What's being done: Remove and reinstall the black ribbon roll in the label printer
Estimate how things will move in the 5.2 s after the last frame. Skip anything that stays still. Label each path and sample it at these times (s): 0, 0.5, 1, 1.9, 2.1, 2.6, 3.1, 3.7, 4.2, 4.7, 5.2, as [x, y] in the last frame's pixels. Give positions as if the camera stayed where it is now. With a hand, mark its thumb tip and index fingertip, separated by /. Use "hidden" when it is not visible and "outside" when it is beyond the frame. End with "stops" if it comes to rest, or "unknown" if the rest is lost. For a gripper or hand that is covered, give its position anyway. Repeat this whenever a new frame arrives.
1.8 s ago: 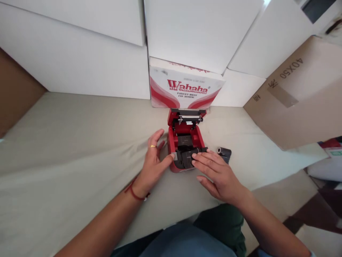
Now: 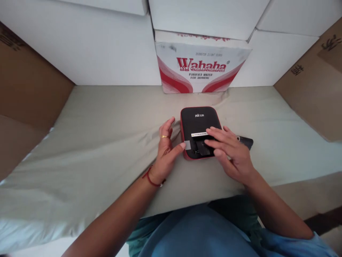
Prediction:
black ribbon roll: hidden [205, 148] [200, 130] [245, 128] [242, 148] [242, 144] [279, 163] [198, 127] stops
left hand: [185, 144]/[173, 119] [189, 146]/[174, 113] [190, 146]/[181, 117] [184, 136]/[180, 119] [183, 136]/[180, 119] [183, 136]/[180, 120] [184, 135]/[180, 120] [185, 135]/[181, 121] [184, 136]/[181, 121] [181, 135]/[175, 122] [198, 159]/[213, 151]
right hand: [214, 149]/[203, 144] [219, 166]/[207, 152] [206, 124]/[202, 127] [245, 132]/[248, 125] [229, 135]/[227, 131] [241, 144]/[235, 138] [289, 172]/[263, 159] [201, 124]/[199, 122] [197, 128]/[194, 122] [218, 161]/[205, 156] [223, 147]/[214, 144]

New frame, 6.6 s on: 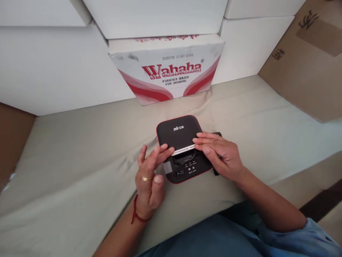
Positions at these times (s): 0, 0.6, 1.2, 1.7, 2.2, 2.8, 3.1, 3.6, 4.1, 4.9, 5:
black ribbon roll: [184, 157] [187, 165] [183, 144] [178, 141] [201, 147] [239, 143] stops
black ribbon roll: [217, 136] [217, 136] [217, 136] [217, 136] [217, 136] [217, 136] [215, 143] [224, 171] [177, 149] [173, 155] [177, 150]
left hand: [159, 175]/[160, 148] [167, 164]/[143, 134] [171, 163]/[150, 131] [169, 163]/[159, 132] [170, 163]/[160, 132] [169, 161]/[161, 133] [169, 161]/[161, 133] [168, 160]/[161, 133] [171, 160]/[162, 132] [170, 160]/[161, 134] [167, 159]/[157, 136]
right hand: [202, 147]/[189, 149] [207, 177]/[195, 172] [205, 178]/[198, 174] [185, 134]/[182, 135] [206, 151]/[204, 143] [223, 126]/[219, 127] [213, 141]/[210, 136] [230, 161]/[212, 149] [181, 136]/[179, 134] [197, 181]/[187, 173] [201, 190]/[187, 178]

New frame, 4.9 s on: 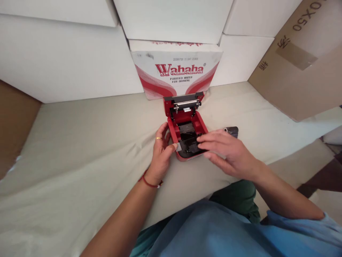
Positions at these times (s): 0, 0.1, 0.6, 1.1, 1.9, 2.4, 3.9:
black ribbon roll: [186, 131] [188, 130] [194, 128] [190, 128] [193, 142] [195, 143] [186, 131]
left hand: [177, 144]/[168, 123] [174, 143]/[165, 123] [189, 157]/[202, 149] [187, 158]/[205, 151] [182, 159]/[175, 136] [179, 147]/[161, 116] [178, 144]/[167, 120]
right hand: [203, 154]/[195, 149] [205, 165]/[194, 154] [203, 166]/[193, 152] [208, 78]/[186, 90] [207, 129]/[195, 132] [211, 157]/[196, 147] [189, 124]/[187, 128]

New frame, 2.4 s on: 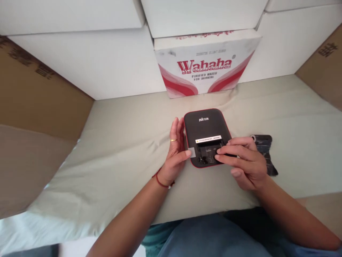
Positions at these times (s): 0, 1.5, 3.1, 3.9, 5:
black ribbon roll: [262, 142] [262, 142] [275, 179] [200, 132] [208, 134]
black ribbon roll: [209, 153] [202, 134] [236, 137] stops
left hand: [191, 155]/[176, 118] [191, 151]/[183, 122] unknown
right hand: [228, 174]/[210, 159] [206, 128]/[204, 131] [269, 173]/[247, 165] [202, 127]/[200, 129] [213, 131]/[214, 131]

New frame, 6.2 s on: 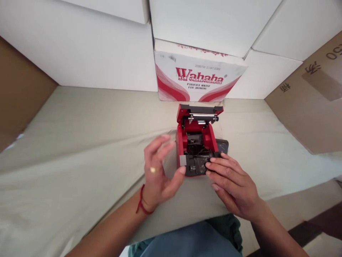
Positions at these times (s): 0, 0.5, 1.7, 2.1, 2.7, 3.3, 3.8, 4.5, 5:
black ribbon roll: [194, 141] [195, 140] [200, 154] [203, 161] [201, 161] [204, 139] [193, 140] [243, 152] [239, 151]
left hand: [182, 165]/[178, 144] [193, 172]/[210, 170] [181, 138]/[169, 107] [186, 141]/[174, 112] [187, 160]/[177, 114] [183, 151]/[170, 111] unknown
right hand: [214, 181]/[204, 175] [240, 107]/[221, 101] [218, 156]/[207, 138] [225, 191]/[205, 157] [215, 189]/[204, 174] [217, 171]/[208, 165] [199, 137]/[195, 138] [244, 151]/[242, 148] [220, 144]/[217, 140]

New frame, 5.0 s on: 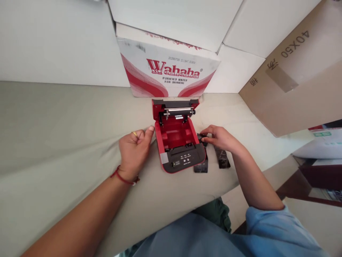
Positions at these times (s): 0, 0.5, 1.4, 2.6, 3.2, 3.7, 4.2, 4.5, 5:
black ribbon roll: [203, 139] [233, 154] [169, 134] [173, 135] [174, 134] [180, 150] [184, 154] stops
left hand: [150, 128]/[135, 146] [148, 138]/[138, 145] [148, 137]/[140, 144] [180, 165]/[185, 162] [181, 167]/[191, 162] [180, 164]/[191, 166] [168, 166]/[177, 146] [160, 150]/[174, 145] [235, 237]/[246, 195]
right hand: [202, 138]/[199, 135] [232, 157]/[221, 147] [178, 129]/[173, 124] [189, 178]/[181, 165] [209, 89]/[191, 82] [199, 128]/[183, 130] [198, 142]/[182, 141] [193, 152]/[181, 141] unknown

